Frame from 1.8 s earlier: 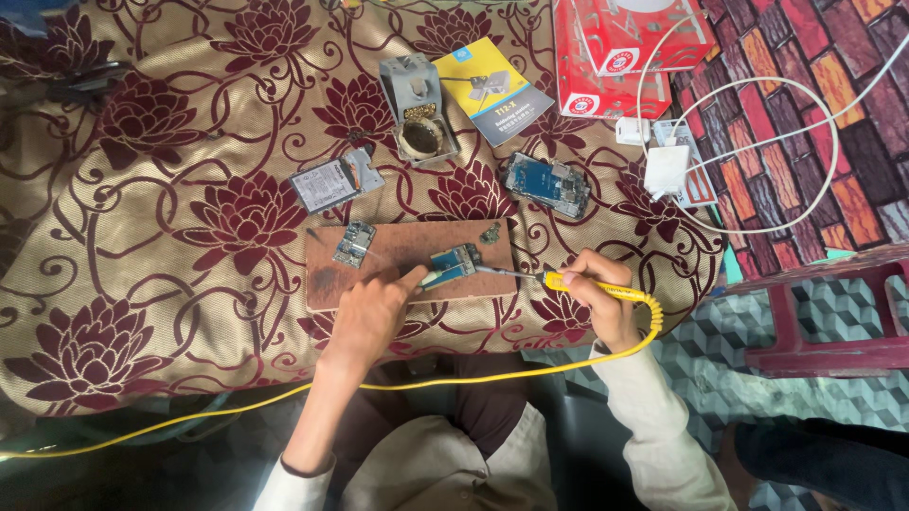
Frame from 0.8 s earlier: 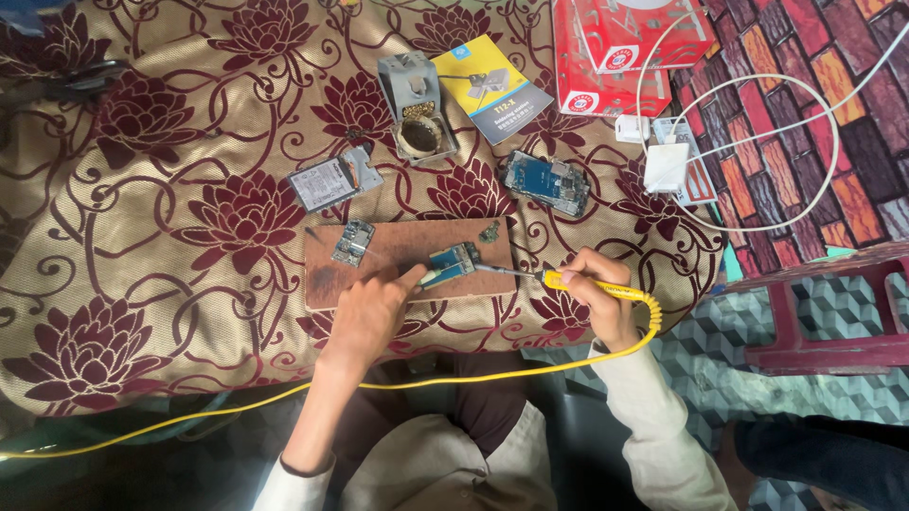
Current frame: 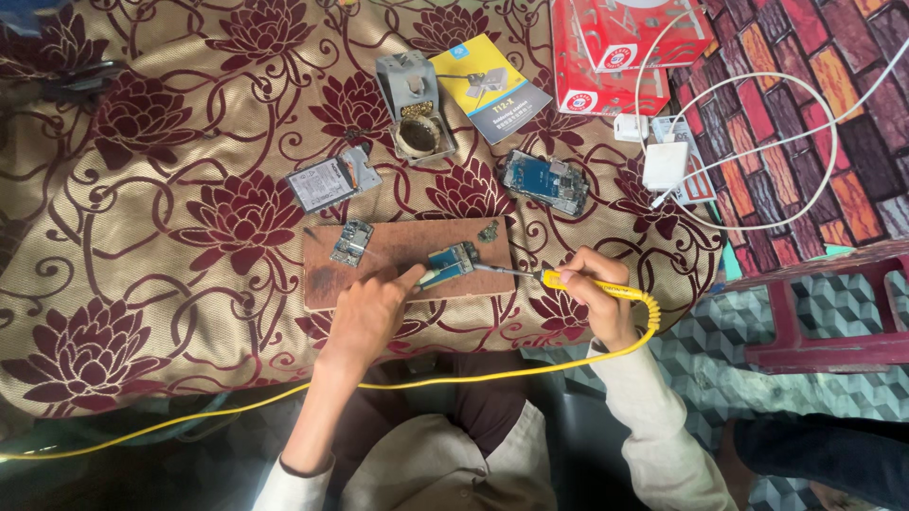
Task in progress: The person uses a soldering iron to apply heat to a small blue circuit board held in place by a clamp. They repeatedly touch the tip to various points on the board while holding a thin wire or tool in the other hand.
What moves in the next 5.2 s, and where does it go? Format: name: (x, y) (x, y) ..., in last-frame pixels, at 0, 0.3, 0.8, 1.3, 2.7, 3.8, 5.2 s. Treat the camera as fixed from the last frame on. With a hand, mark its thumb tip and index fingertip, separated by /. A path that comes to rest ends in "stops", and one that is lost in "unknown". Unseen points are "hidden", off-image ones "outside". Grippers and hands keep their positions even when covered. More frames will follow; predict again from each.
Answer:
yellow soldering iron: (552, 280) (552, 280) (550, 282) (530, 293) (496, 321) (506, 327) (556, 283)
right hand: (569, 275)/(576, 288) (568, 275)/(573, 289) (567, 281)/(567, 289) (537, 295)/(539, 300) (493, 337)/(495, 333) (507, 338)/(509, 327) (572, 283)/(566, 285)

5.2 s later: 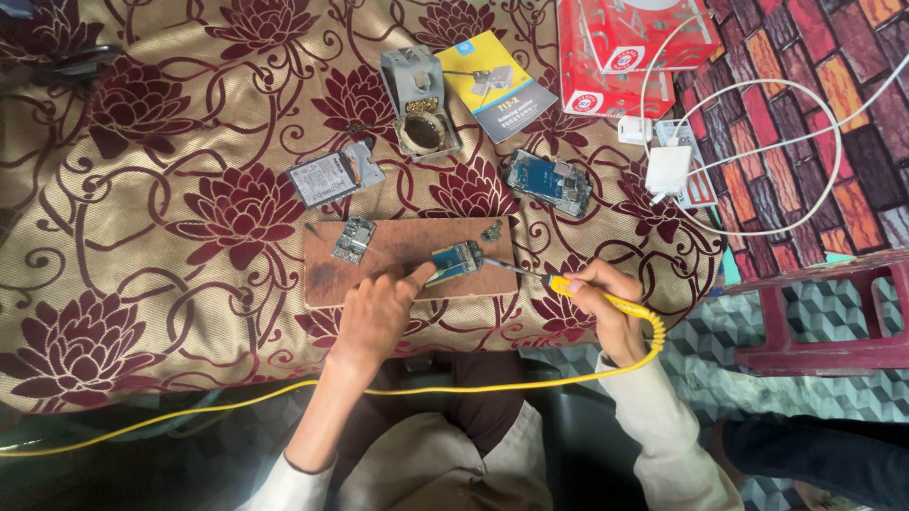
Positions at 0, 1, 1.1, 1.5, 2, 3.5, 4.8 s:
yellow soldering iron: (561, 285) (572, 283) (571, 282) (566, 295) (545, 323) (541, 271) (526, 253)
right hand: (577, 285)/(571, 288) (593, 282)/(589, 286) (591, 282)/(587, 286) (586, 295)/(582, 299) (556, 330)/(560, 327) (551, 268)/(554, 274) (527, 246)/(540, 255)

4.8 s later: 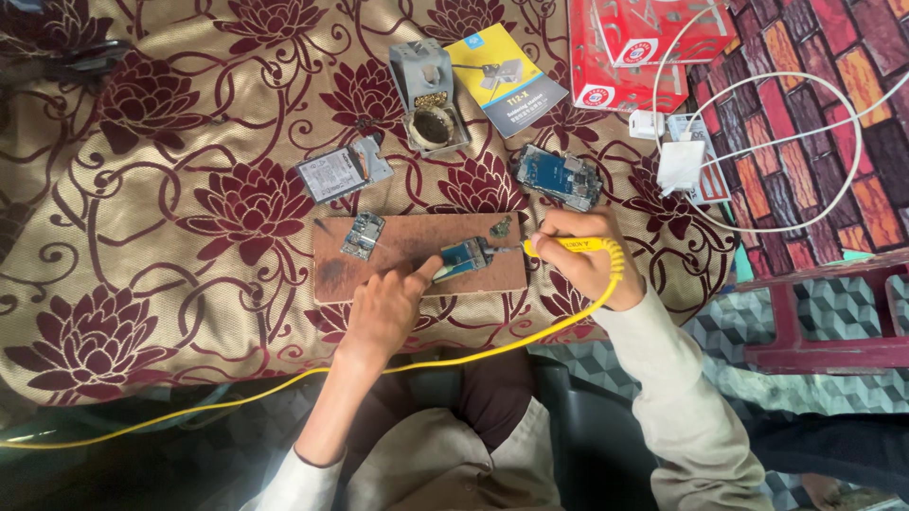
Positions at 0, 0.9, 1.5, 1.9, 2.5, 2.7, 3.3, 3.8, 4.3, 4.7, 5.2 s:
yellow soldering iron: (535, 247) (528, 269) (488, 314) (485, 312) (481, 313) (480, 313) (482, 312) (512, 309) (540, 308) (539, 296) (545, 288)
left hand: (408, 291)/(433, 256) (409, 292)/(434, 257) (410, 290)/(434, 256) (409, 292)/(434, 256) (409, 294)/(433, 256) (408, 294)/(433, 257) (408, 293)/(433, 257) (407, 290)/(429, 256) (412, 290)/(432, 255) (431, 300)/(438, 264) (438, 309)/(432, 265)
right hand: (537, 240)/(550, 250) (528, 270)/(539, 275) (482, 349)/(488, 332) (474, 345)/(480, 327) (467, 346)/(477, 326) (467, 345)/(475, 325) (470, 343)/(476, 325) (514, 320)/(516, 314) (550, 312)/(553, 311) (551, 299)/(551, 298) (558, 289)/(556, 288)

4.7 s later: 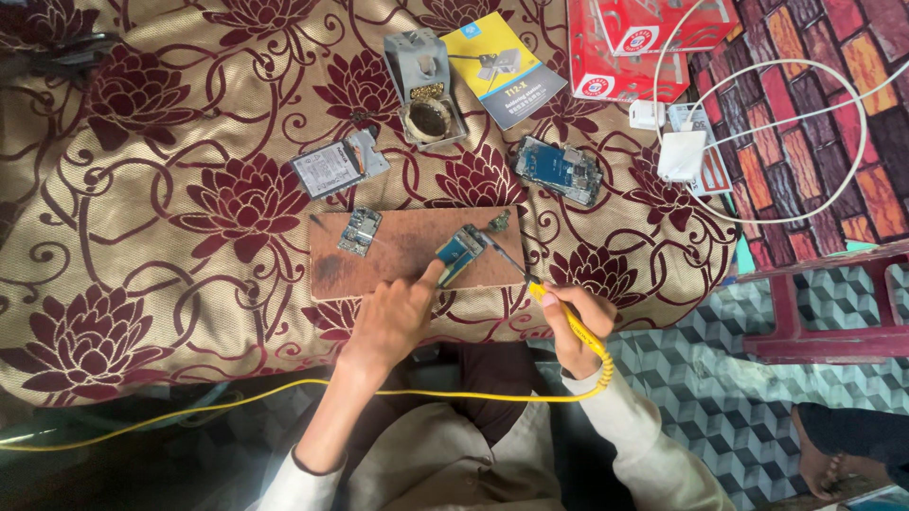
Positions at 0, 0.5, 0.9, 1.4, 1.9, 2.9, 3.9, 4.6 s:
yellow soldering iron: (538, 291) (544, 282) (543, 277) (545, 275) (552, 288) (556, 283) (555, 272) (552, 269)
thin pale-green-handled tool: (443, 275) (443, 275) (419, 259) (432, 278) (423, 281) (441, 256) stops
left hand: (429, 296)/(435, 260) (436, 306)/(429, 261) (407, 295)/(399, 246) (420, 295)/(418, 263) (410, 299)/(405, 270) (431, 280)/(426, 243) (421, 268)/(432, 239) (419, 278)/(432, 244)
right hand: (550, 294)/(551, 293) (557, 283)/(555, 282) (558, 280)/(553, 277) (561, 281)/(553, 274) (574, 296)/(566, 294) (573, 286)/(566, 281) (573, 276)/(567, 272) (572, 273)/(567, 272)

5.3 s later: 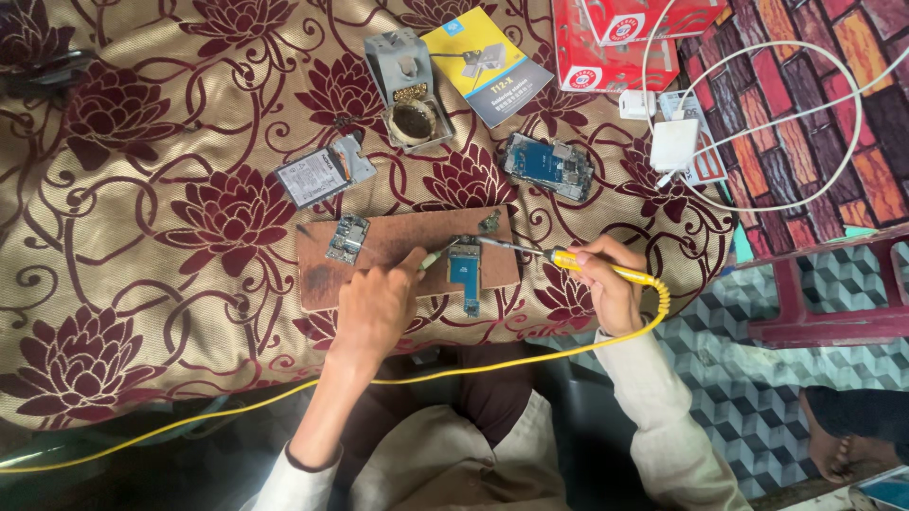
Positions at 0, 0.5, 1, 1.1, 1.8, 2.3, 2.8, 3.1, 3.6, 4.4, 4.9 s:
yellow soldering iron: (564, 260) (563, 263) (548, 266) (549, 265) (553, 267) (553, 268) (553, 269) (552, 266) (554, 266) (553, 270) (540, 279)
thin pale-green-handled tool: (429, 260) (430, 259) (455, 283) (449, 279) (413, 267) (414, 265) stops
left hand: (417, 274)/(419, 251) (416, 275)/(420, 249) (440, 296)/(445, 268) (435, 293)/(435, 263) (399, 279)/(402, 256) (402, 276)/(402, 250) (403, 277)/(404, 250) (405, 277)/(404, 249) (405, 276)/(404, 248) (396, 279)/(408, 251) (394, 282)/(407, 247)
right hand: (585, 260)/(580, 265) (586, 262)/(581, 268) (569, 267)/(562, 271) (573, 265)/(567, 269) (571, 268)/(564, 271) (573, 268)/(567, 273) (574, 268)/(569, 275) (573, 267)/(568, 274) (576, 265)/(572, 272) (572, 269)/(567, 275) (557, 285)/(553, 280)

